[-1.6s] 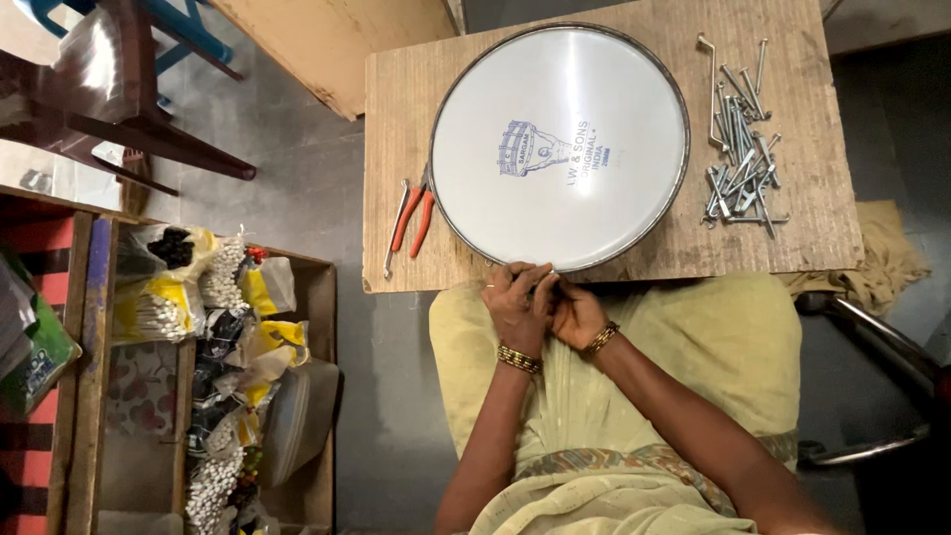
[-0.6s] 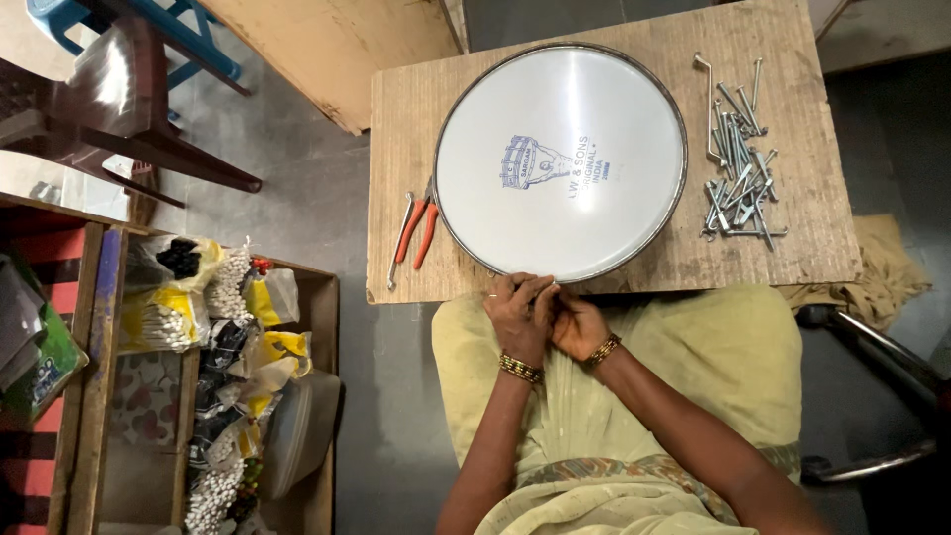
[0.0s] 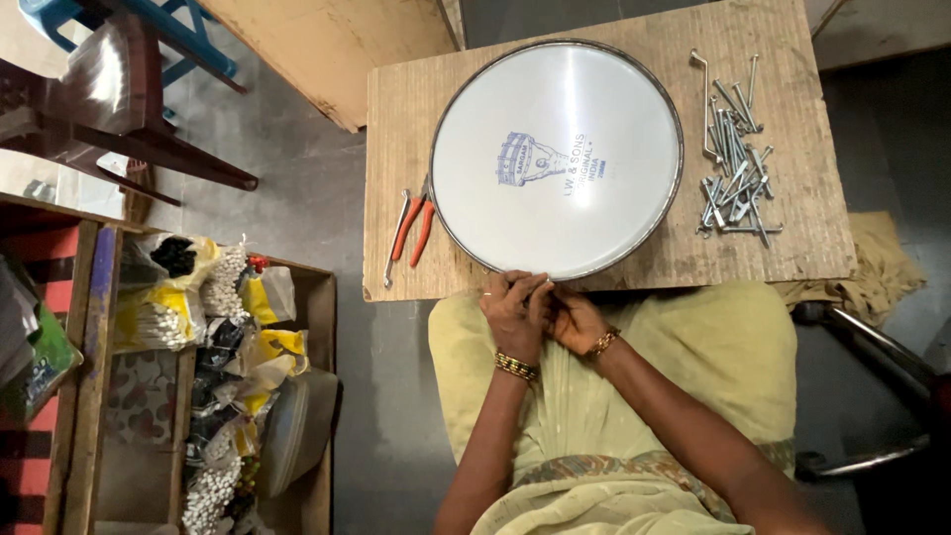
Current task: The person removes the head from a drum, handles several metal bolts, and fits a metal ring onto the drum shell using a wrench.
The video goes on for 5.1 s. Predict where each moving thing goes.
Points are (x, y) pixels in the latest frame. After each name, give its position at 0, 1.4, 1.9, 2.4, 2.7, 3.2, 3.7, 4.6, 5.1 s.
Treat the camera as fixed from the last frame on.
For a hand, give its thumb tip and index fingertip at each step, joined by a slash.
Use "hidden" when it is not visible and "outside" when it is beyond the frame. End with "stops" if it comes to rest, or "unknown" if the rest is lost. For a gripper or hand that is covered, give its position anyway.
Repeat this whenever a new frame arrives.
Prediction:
steel drum with white printed head: (556, 160) (545, 168) (542, 175) (549, 174) stops
hooked metal bolt: hidden hidden hidden (751, 219) (751, 219) (751, 219) (750, 214) (745, 229) (687, 272)
left hand: (547, 288)/(543, 278) (651, 249)/(627, 210) (627, 245)/(638, 196) (610, 274)/(619, 229) (621, 267)/(625, 227) (622, 264)/(629, 224) (618, 267)/(628, 228) (582, 282)/(608, 244) (587, 287)/(601, 259)
right hand: (559, 286)/(549, 288) (596, 297)/(603, 267) (695, 273)/(687, 259) (763, 244)/(761, 235) (762, 228)/(762, 215) (767, 231)/(766, 227) (744, 225)/(760, 215) (731, 238)/(748, 209) (679, 275)/(706, 232)

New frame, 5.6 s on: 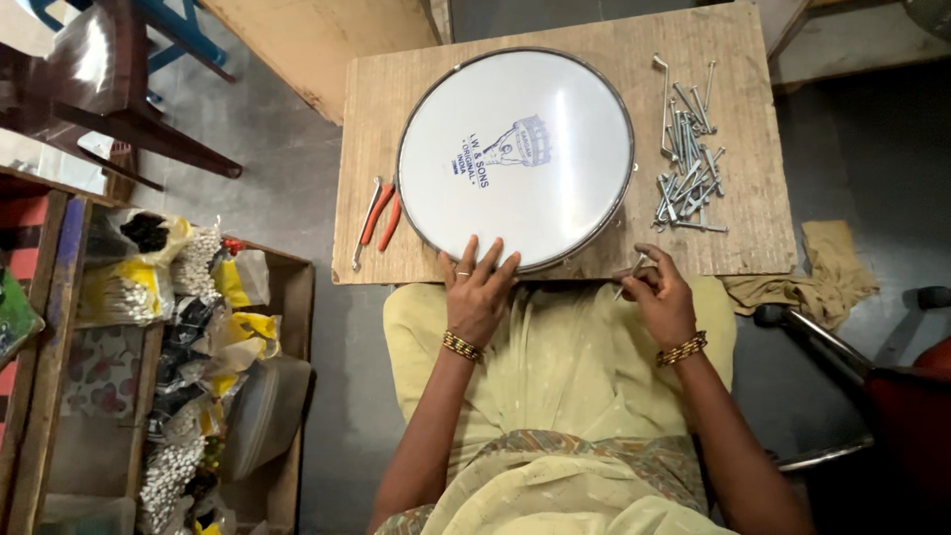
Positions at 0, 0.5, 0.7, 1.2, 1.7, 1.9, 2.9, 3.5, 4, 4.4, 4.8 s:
hooked metal bolt: (630, 276) (575, 273) (570, 274) (558, 274) (561, 273) (560, 273) (554, 268) (561, 266) stops
left hand: (511, 280)/(517, 255) (520, 276)/(536, 253) (522, 278)/(537, 255) (532, 285)/(542, 262) (556, 277)/(556, 263) (556, 273)/(555, 263) (556, 272)/(548, 261) (557, 270)/(550, 258) stops
right hand: (625, 279)/(635, 245) (580, 277)/(586, 256) (579, 276)/(581, 256) (571, 280)/(574, 266) (570, 275)/(571, 266) (568, 274)/(567, 268) (710, 219)/(716, 212) (655, 225)/(645, 195) (705, 199)/(698, 192) (700, 194)/(703, 194) (645, 228)/(644, 220)

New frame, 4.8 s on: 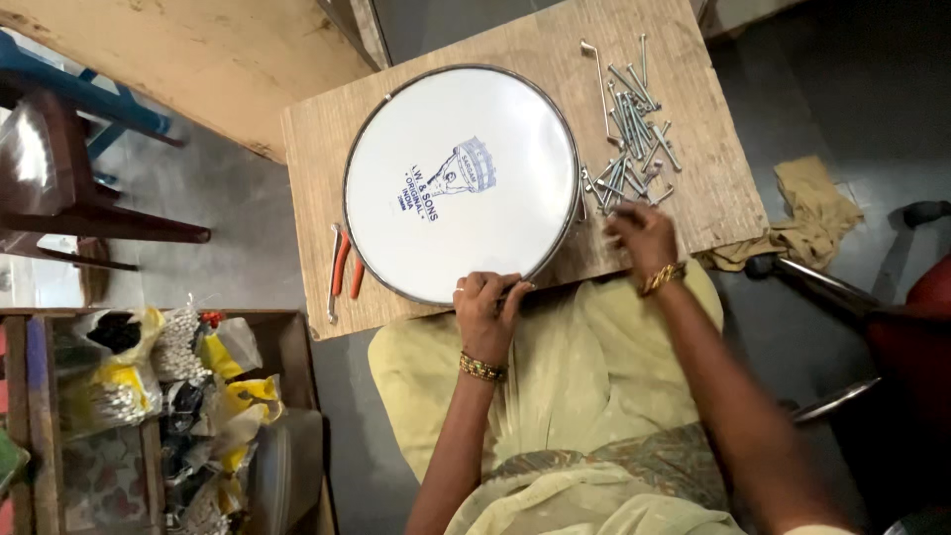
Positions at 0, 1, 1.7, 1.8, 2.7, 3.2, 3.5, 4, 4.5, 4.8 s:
right hand: (613, 221)/(611, 213) (548, 286)/(540, 280) (549, 275)/(540, 278) (548, 276)/(537, 275) (544, 262)/(531, 264) (551, 256)/(542, 260) (554, 253)/(545, 266) (549, 260)/(541, 270) (557, 263)/(547, 262) (559, 264)/(547, 263)

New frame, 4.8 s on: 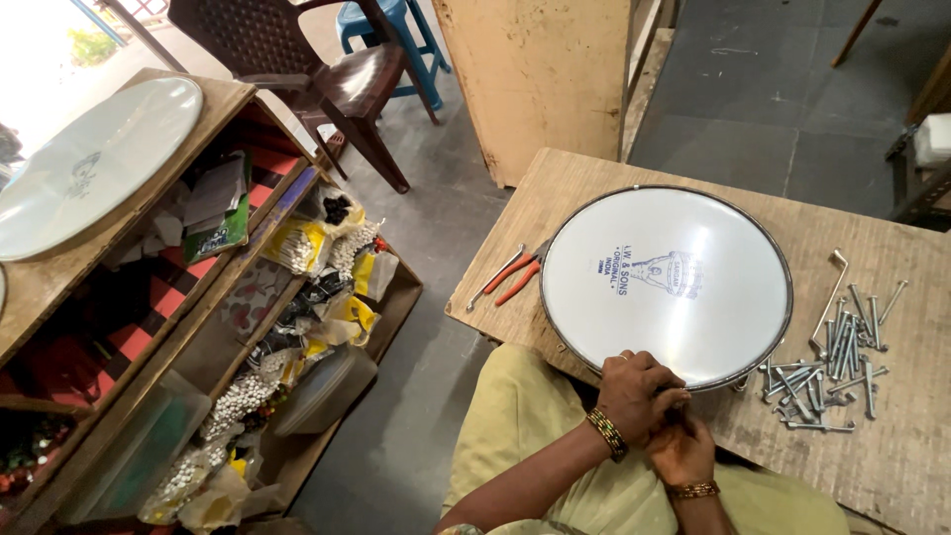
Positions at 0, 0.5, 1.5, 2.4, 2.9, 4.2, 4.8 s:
right hand: (689, 405)/(680, 395) (691, 402)/(677, 396) (688, 403)/(676, 397) (675, 409)/(668, 404) (682, 411)/(714, 420) (679, 419)/(708, 423) (678, 410)/(664, 406)

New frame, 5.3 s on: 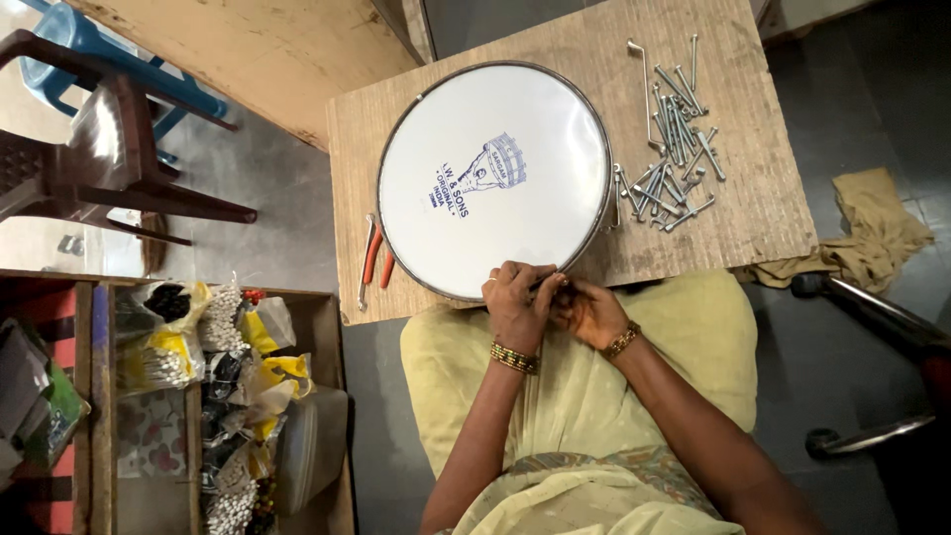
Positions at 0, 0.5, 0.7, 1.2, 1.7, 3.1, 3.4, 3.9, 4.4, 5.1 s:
hooked metal bolt: hidden (561, 283) (561, 284) (562, 285) hidden (560, 284) hidden hidden hidden (579, 272)
left hand: (560, 278)/(551, 269) (561, 278)/(549, 267) (561, 278)/(550, 271) (561, 279)/(551, 271) (559, 278)/(549, 271) (561, 279)/(550, 274) (561, 279)/(551, 273) (558, 279)/(546, 273) (555, 281)/(542, 275) (474, 263)/(401, 264)

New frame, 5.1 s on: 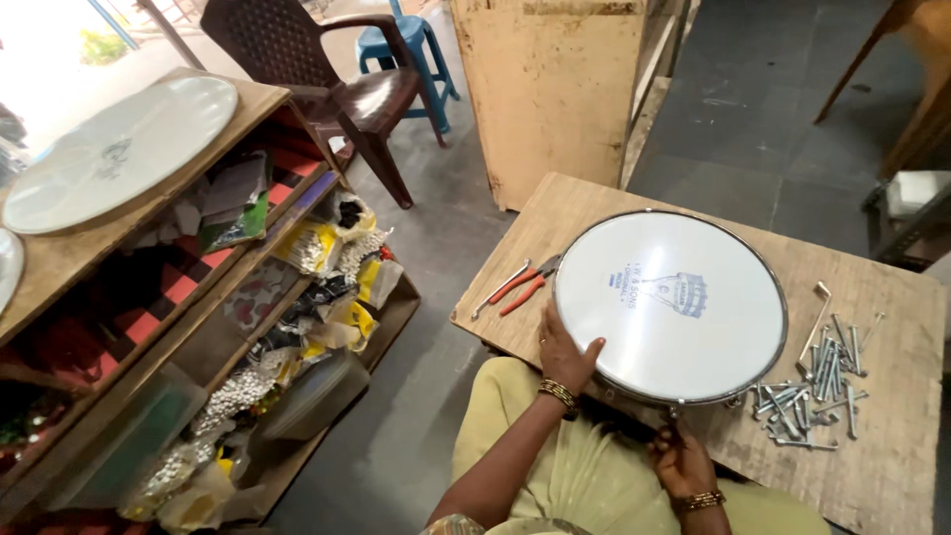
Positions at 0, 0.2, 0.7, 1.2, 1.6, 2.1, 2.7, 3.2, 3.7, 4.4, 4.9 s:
steel drum with white printed head: (670, 308) (661, 301) (665, 314) (654, 324) (657, 340) (635, 316) (625, 280) (631, 279) (639, 268) (640, 263) (648, 256)
hooked metal bolt: (673, 416) hidden hidden hidden (612, 432) (580, 394) hidden hidden hidden hidden hidden
hooked metal bolt: hidden hidden hidden hidden hidden hidden (746, 386) (746, 386) (746, 386) (717, 370) (719, 373)
left hand: (601, 342)/(547, 300) (587, 329)/(554, 309) (580, 333)/(576, 328) (567, 351)/(589, 360) (563, 383)/(594, 392) (535, 361)/(539, 359) (638, 383)/(576, 266) (631, 335)/(578, 234) (641, 310)/(592, 219) (645, 308)/(596, 221) (655, 318)/(606, 223)
right hand: (680, 411)/(668, 412) (717, 414)/(700, 408) (784, 393)/(793, 377) (779, 378)/(785, 365) (724, 331)/(731, 313) (687, 297)/(701, 282) (630, 264)/(643, 251) (678, 401)/(687, 381) (756, 430)/(772, 422) (725, 396)/(729, 385) (749, 396)/(745, 389)

